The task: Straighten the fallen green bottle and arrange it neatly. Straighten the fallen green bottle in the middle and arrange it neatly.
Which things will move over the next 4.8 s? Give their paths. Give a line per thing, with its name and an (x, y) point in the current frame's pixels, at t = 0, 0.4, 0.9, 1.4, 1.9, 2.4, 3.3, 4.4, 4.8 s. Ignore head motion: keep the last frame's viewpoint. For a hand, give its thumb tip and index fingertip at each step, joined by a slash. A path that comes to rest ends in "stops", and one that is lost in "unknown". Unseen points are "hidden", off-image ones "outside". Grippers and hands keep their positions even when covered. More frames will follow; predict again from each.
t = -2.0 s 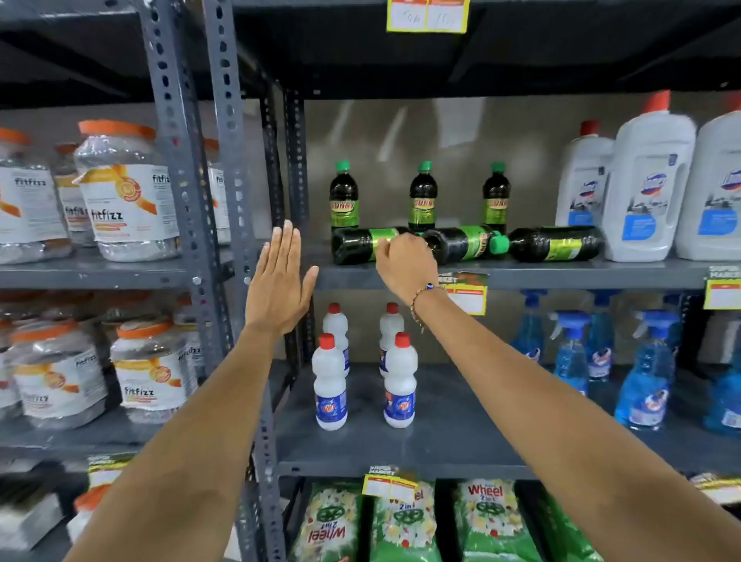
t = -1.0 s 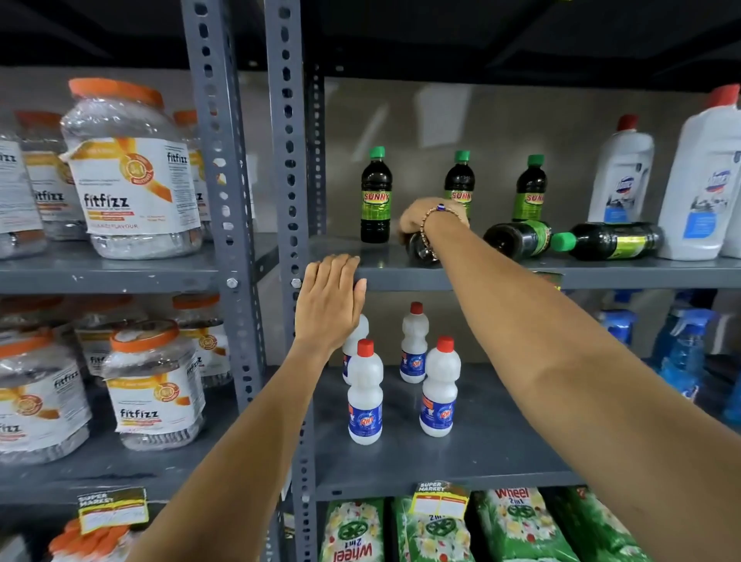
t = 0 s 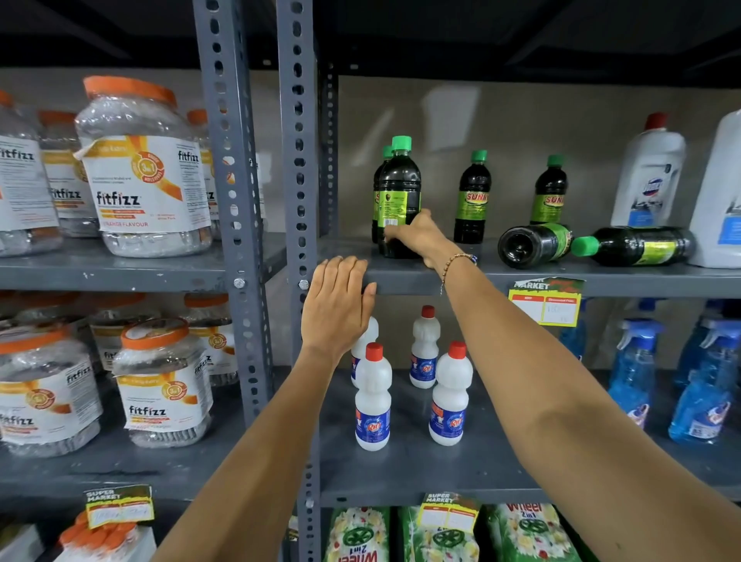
dark Sunny bottle with green cap: (538, 245) (538, 245) (538, 245) (538, 245) (538, 245) (538, 245) (538, 245) (525, 247) (518, 249)
left hand: (367, 280)/(354, 264) (367, 278)/(355, 262) (365, 280)/(353, 264) (365, 282)/(353, 265) (366, 282)/(355, 265) (378, 258)/(365, 251) (398, 249)/(379, 241) (483, 282)/(464, 273) (479, 283)/(461, 271)
right hand: (387, 237)/(414, 221) (384, 237)/(413, 219) (375, 243)/(407, 222) (365, 247)/(390, 232) (367, 252)/(390, 236) (371, 249)/(391, 237) (407, 251)/(405, 240) (518, 217)/(544, 219) (509, 229)/(517, 230)

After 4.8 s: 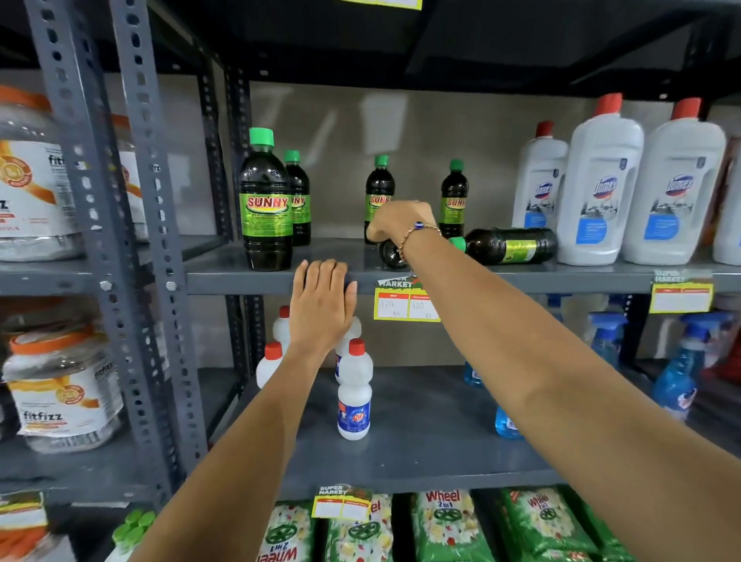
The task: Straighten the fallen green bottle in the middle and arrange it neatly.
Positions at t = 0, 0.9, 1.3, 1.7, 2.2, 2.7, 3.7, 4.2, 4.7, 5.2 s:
dark Sunny bottle with green cap: (399, 249) (388, 205) (387, 206) (386, 206) (384, 206) (385, 205) (385, 207) (389, 207) stops
left hand: (348, 282)/(336, 271) (346, 282)/(336, 267) (347, 281)/(336, 268) (345, 283)/(335, 269) (345, 282)/(335, 268) (346, 281)/(337, 267) (382, 244)/(363, 242) (388, 250)/(373, 240) (388, 254)/(367, 242) (462, 261)/(455, 274)
right hand: (378, 230)/(391, 232) (373, 234)/(397, 219) (367, 244)/(395, 228) (367, 246)/(397, 230) (369, 248)/(396, 229) (362, 251)/(393, 233) (389, 244)/(396, 230) (398, 249)/(399, 233) (402, 253)/(405, 236) (500, 238)/(491, 227)

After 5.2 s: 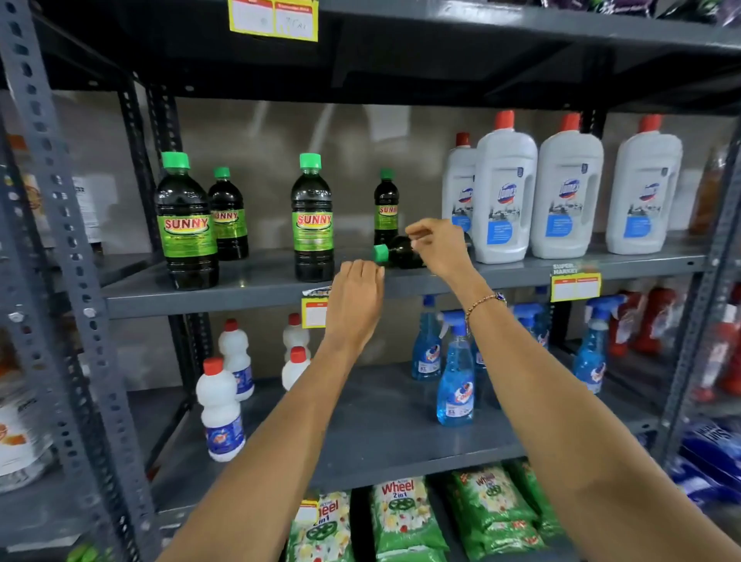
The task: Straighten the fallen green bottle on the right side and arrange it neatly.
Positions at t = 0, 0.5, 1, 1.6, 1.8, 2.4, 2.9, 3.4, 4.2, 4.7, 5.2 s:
dark Sunny bottle with green cap: (415, 251) (421, 250) (425, 250) (410, 217) (409, 217) (408, 217) (408, 217) (407, 217) (405, 218) (413, 219) (415, 221)
left hand: (376, 269)/(373, 281) (389, 285)/(373, 277) (390, 283)/(372, 277) (387, 286)/(373, 272) (387, 285)/(373, 274) (387, 287)/(373, 276) (388, 287)/(373, 275) (388, 287)/(374, 275) (405, 251)/(391, 250) (413, 261)/(398, 248) (414, 263)/(403, 254)
right hand: (414, 244)/(406, 234) (435, 269)/(420, 235) (429, 261)/(427, 229) (395, 236)/(413, 215) (403, 253)/(407, 231) (390, 251)/(399, 238) (391, 255)/(402, 239) (395, 257)/(399, 243) (415, 251)/(412, 242) (422, 255)/(419, 245) (424, 257)/(421, 245)

